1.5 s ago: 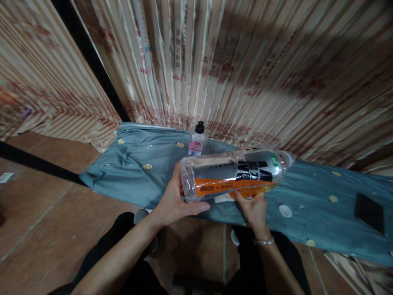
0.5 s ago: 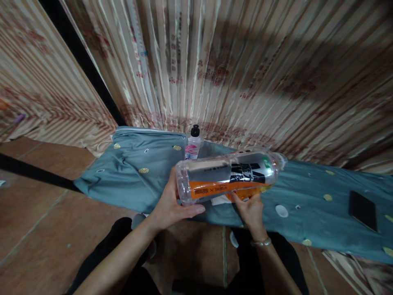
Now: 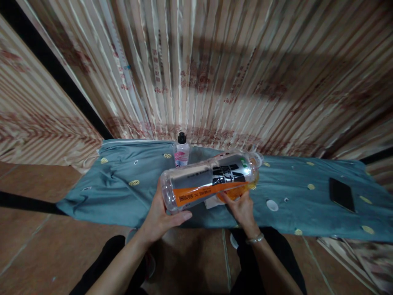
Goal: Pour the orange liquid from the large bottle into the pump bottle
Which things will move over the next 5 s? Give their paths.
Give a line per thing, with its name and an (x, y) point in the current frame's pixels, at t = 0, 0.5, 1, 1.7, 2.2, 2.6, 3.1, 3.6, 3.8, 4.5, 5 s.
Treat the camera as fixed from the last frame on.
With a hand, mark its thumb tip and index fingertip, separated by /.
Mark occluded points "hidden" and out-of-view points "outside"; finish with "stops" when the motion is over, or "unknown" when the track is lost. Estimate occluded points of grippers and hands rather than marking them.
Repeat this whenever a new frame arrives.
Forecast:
left hand: (193, 213)/(181, 171) (190, 212)/(183, 177) (190, 207)/(180, 180) (192, 207)/(179, 177) stops

